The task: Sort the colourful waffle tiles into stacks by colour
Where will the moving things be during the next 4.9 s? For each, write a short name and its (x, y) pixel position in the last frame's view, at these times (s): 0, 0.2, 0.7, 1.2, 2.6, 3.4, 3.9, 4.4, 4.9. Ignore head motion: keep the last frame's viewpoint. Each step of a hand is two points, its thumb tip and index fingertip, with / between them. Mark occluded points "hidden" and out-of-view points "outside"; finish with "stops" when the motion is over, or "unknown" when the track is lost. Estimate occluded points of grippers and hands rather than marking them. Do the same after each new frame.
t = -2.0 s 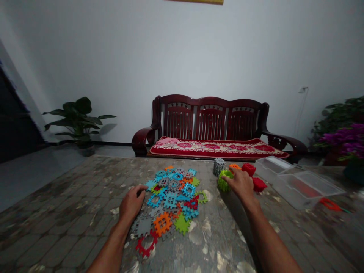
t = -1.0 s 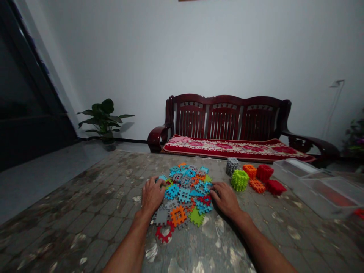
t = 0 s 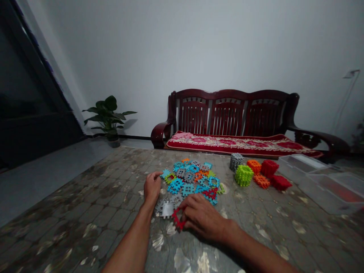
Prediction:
red waffle tile: (180, 219) (199, 195) (211, 189) (211, 185) (281, 178) stops
left hand: (158, 178)/(162, 174) (158, 178)/(163, 174) (159, 178)/(163, 174) (159, 177)/(163, 175) (159, 176)/(162, 175) (168, 179)/(171, 175) (165, 178)/(168, 173) stops
right hand: (181, 227)/(185, 221) (203, 197)/(202, 198) (211, 191)/(211, 183) (213, 188)/(212, 175) (279, 181)/(291, 174) (218, 192)/(214, 185) (211, 184)/(211, 180) (211, 181)/(211, 180) (226, 184)/(220, 179)

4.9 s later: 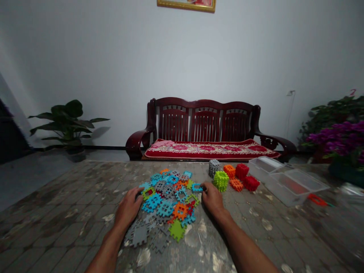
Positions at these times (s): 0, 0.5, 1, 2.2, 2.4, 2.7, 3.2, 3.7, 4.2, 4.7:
stack of green waffle tiles: (221, 181) (221, 181) (221, 181) (221, 181) (221, 180) (220, 178) (218, 173) stops
pile of mixed-colour waffle tiles: (165, 201) (165, 201) (165, 201) (169, 204) (170, 203) (170, 203) (170, 203) (170, 203) (170, 203) (178, 204)
left hand: (140, 195)/(144, 189) (141, 194)/(144, 190) (141, 195)/(145, 190) (155, 193)/(153, 186) (155, 194)/(154, 186) (155, 194)/(154, 186) (154, 195)/(154, 187) (154, 195)/(154, 187) (154, 195)/(154, 187) (166, 197)/(162, 188)
right hand: (206, 192)/(200, 188) (203, 196)/(197, 190) (203, 197)/(199, 191) (218, 190)/(231, 178) (218, 188)/(231, 176) (217, 186)/(229, 174) (216, 181)/(226, 173) (215, 179)/(221, 173) (215, 181)/(222, 172) (215, 193)/(213, 186)

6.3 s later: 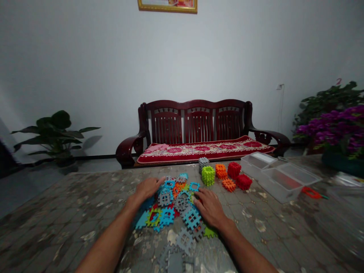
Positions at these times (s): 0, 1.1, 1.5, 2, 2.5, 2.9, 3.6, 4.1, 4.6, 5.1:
left hand: (165, 178)/(159, 188) (196, 272)/(204, 224) (195, 256)/(204, 242) (154, 193)/(156, 184) (159, 195)/(159, 191) (180, 175)/(178, 171) (157, 188)/(159, 181) (123, 200)/(127, 194) (125, 202)/(129, 197) (125, 203)/(129, 198)
right hand: (195, 199)/(193, 195) (203, 191)/(198, 190) (206, 190)/(199, 193) (206, 189)/(200, 189) (206, 189)/(199, 192) (203, 193)/(199, 188) (225, 188)/(227, 179) (227, 186)/(231, 180) (224, 184)/(228, 181) (221, 180)/(227, 177)

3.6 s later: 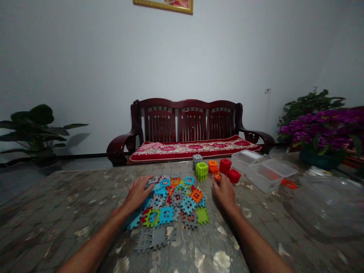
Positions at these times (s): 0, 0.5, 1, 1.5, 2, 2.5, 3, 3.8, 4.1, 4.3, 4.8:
orange waffle tile: (196, 196) (196, 196) (196, 196) (196, 196) (196, 196) (197, 196) (207, 187) (208, 188) (211, 190) (209, 190) (207, 190)
left hand: (152, 184)/(154, 177) (117, 196)/(121, 191) (119, 199)/(123, 194) (119, 200)/(123, 194) (121, 199)/(121, 194) (129, 194)/(127, 191) stops
right hand: (217, 182)/(219, 174) (219, 180)/(222, 175) (216, 179)/(220, 176) (213, 175)/(218, 173) (215, 180)/(218, 175) (200, 206)/(193, 190) (209, 180)/(209, 191) (212, 193)/(211, 183) (218, 194)/(214, 189) (217, 195)/(214, 188) (211, 194)/(211, 188)

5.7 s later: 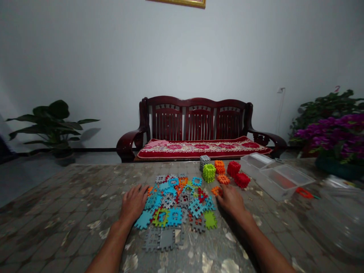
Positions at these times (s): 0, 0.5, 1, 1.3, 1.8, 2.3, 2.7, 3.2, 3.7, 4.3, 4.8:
orange waffle tile: (216, 191) (218, 194) (221, 163) stops
orange waffle tile: hidden hidden hidden hidden hidden (187, 180) (187, 180) (187, 180) (187, 180) (183, 181) (206, 184)
left hand: (144, 193)/(147, 187) (145, 194)/(150, 187) (151, 195)/(156, 188) (150, 195)/(155, 188) (151, 194)/(155, 188) (150, 195)/(155, 188) (149, 193)/(154, 188) (151, 192)/(155, 189) (154, 193)/(159, 189) (151, 192)/(156, 191) (152, 192)/(156, 191)
right hand: (220, 195)/(220, 190) (224, 198)/(221, 189) (226, 166)/(226, 160) (222, 164)/(224, 160) (219, 163)/(216, 160) (193, 185)/(195, 185) (203, 187)/(195, 183) (201, 188)/(194, 184) (196, 184)/(193, 181) (188, 182)/(187, 184) (209, 182)/(212, 188)

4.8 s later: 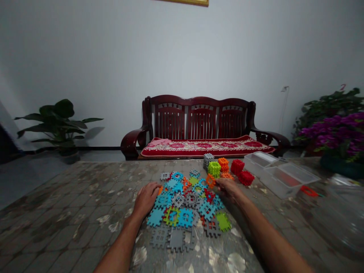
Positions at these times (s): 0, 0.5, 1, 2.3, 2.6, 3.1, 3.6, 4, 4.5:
orange waffle tile: (211, 181) (217, 187) (220, 186) (223, 159) stops
left hand: (157, 189)/(161, 188) (157, 189)/(161, 188) (157, 189)/(161, 188) (157, 190)/(161, 188) (157, 190)/(161, 188) (159, 190)/(162, 189) (159, 193)/(161, 189) (160, 192)/(158, 192) (158, 190)/(157, 194)
right hand: (214, 180)/(217, 185) (224, 190)/(222, 185) (223, 192)/(222, 184) (225, 161)/(227, 157) (226, 161)/(227, 157) (203, 187)/(198, 183) (169, 216)/(168, 202) stops

